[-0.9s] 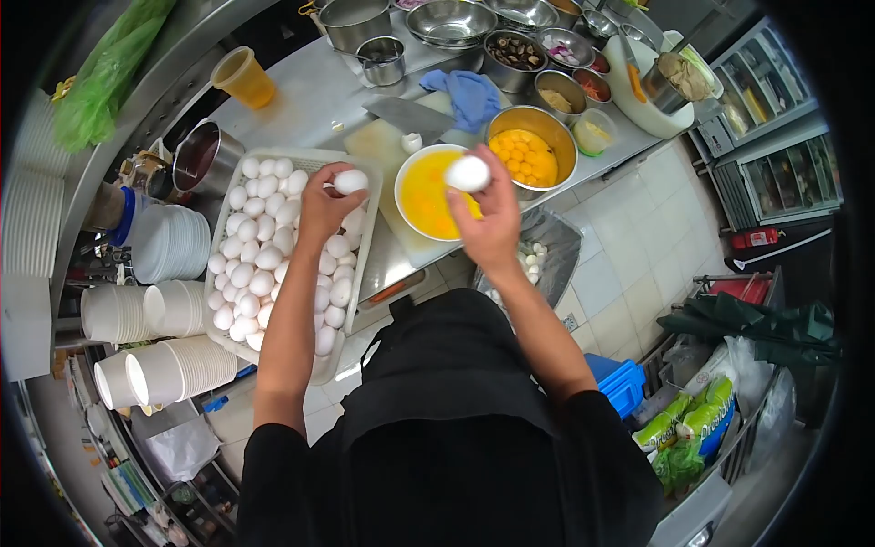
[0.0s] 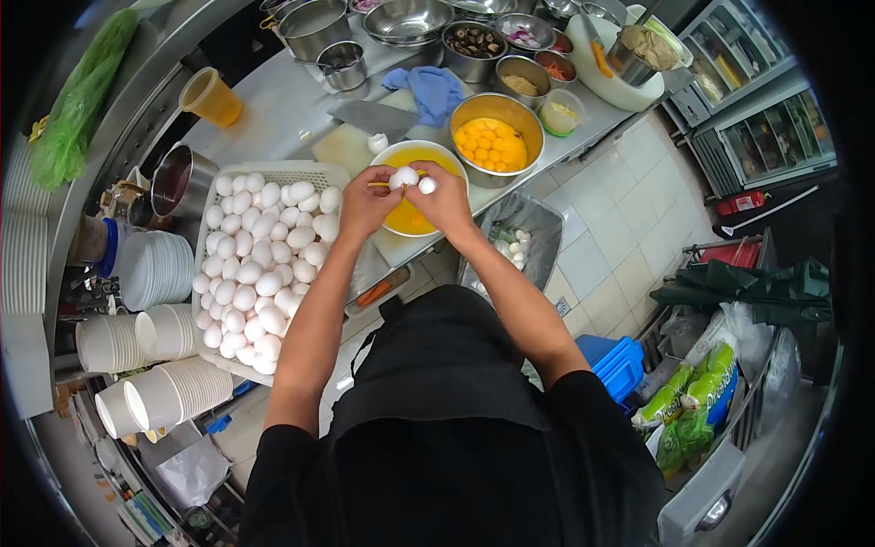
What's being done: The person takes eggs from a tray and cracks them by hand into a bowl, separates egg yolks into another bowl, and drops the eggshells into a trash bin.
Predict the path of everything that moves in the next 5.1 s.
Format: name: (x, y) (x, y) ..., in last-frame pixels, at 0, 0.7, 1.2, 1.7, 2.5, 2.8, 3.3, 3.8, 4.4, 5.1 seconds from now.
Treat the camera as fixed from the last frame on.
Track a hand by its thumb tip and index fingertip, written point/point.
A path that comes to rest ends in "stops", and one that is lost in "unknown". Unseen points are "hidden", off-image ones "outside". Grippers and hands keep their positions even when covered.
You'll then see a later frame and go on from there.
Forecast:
white egg: (427, 185) (455, 204) (556, 222) (396, 163) (438, 177) (455, 183) (572, 246) (439, 188) (421, 200) (434, 187)
white egg: (403, 178) (437, 168) hidden hidden hidden hidden hidden hidden hidden hidden
white egg: hidden hidden (248, 181) (341, 175) (404, 173) (411, 166) (525, 240) hidden hidden hidden
white egg: hidden hidden hidden hidden hidden hidden (280, 205) (288, 216) (386, 179) (404, 178)
left hand: (402, 188)/(396, 169) (414, 180)/(409, 168) (262, 179)/(247, 168) (348, 183)/(334, 159) (400, 183)/(399, 166) (401, 179)/(391, 151) (302, 203)/(287, 189) (290, 222)/(282, 195) (390, 186)/(379, 159) (393, 184)/(395, 167)
right hand: (409, 185)/(413, 166) (446, 175)/(448, 161) (536, 212)/(543, 208) (400, 172)/(412, 131) (420, 174)/(424, 159) (440, 170)/(444, 153) (552, 228)/(565, 228) (432, 201)/(441, 158) (400, 179)/(401, 170) (426, 182)/(423, 164)

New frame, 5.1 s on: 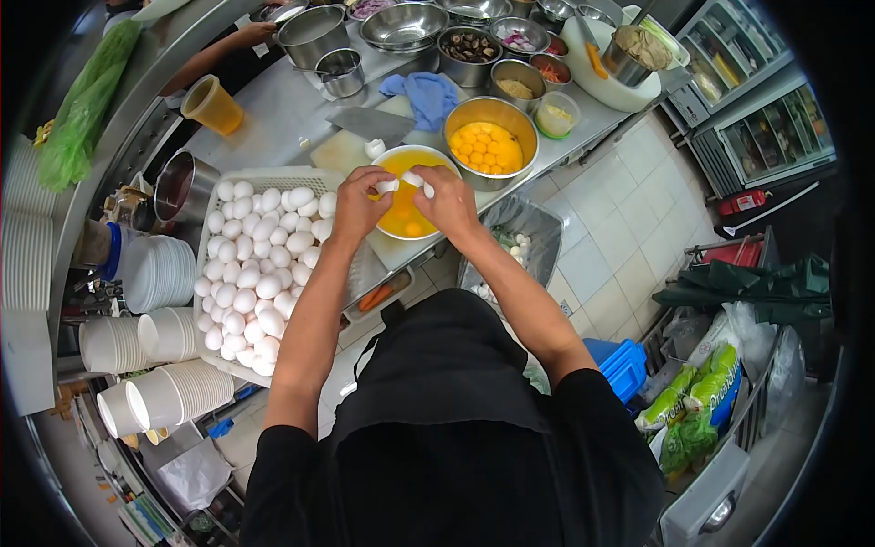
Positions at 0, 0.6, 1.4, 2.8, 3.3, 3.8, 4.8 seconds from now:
white egg: (428, 190) (549, 243) (516, 152) (422, 179) (458, 208) (399, 202) (391, 193)
white egg: (399, 182) (527, 220) hidden hidden hidden hidden hidden
left hand: (388, 189)/(390, 171) (474, 228)/(474, 211) (431, 196)/(423, 174) (389, 182)/(392, 167) (443, 214)/(444, 206) (206, 167)/(199, 158) unknown
right hand: (421, 186)/(417, 168) (534, 229)/(541, 218) (510, 153)/(520, 147) (449, 196)/(449, 170) (452, 225)/(466, 195) (413, 203)/(391, 187) (403, 202)/(392, 178)

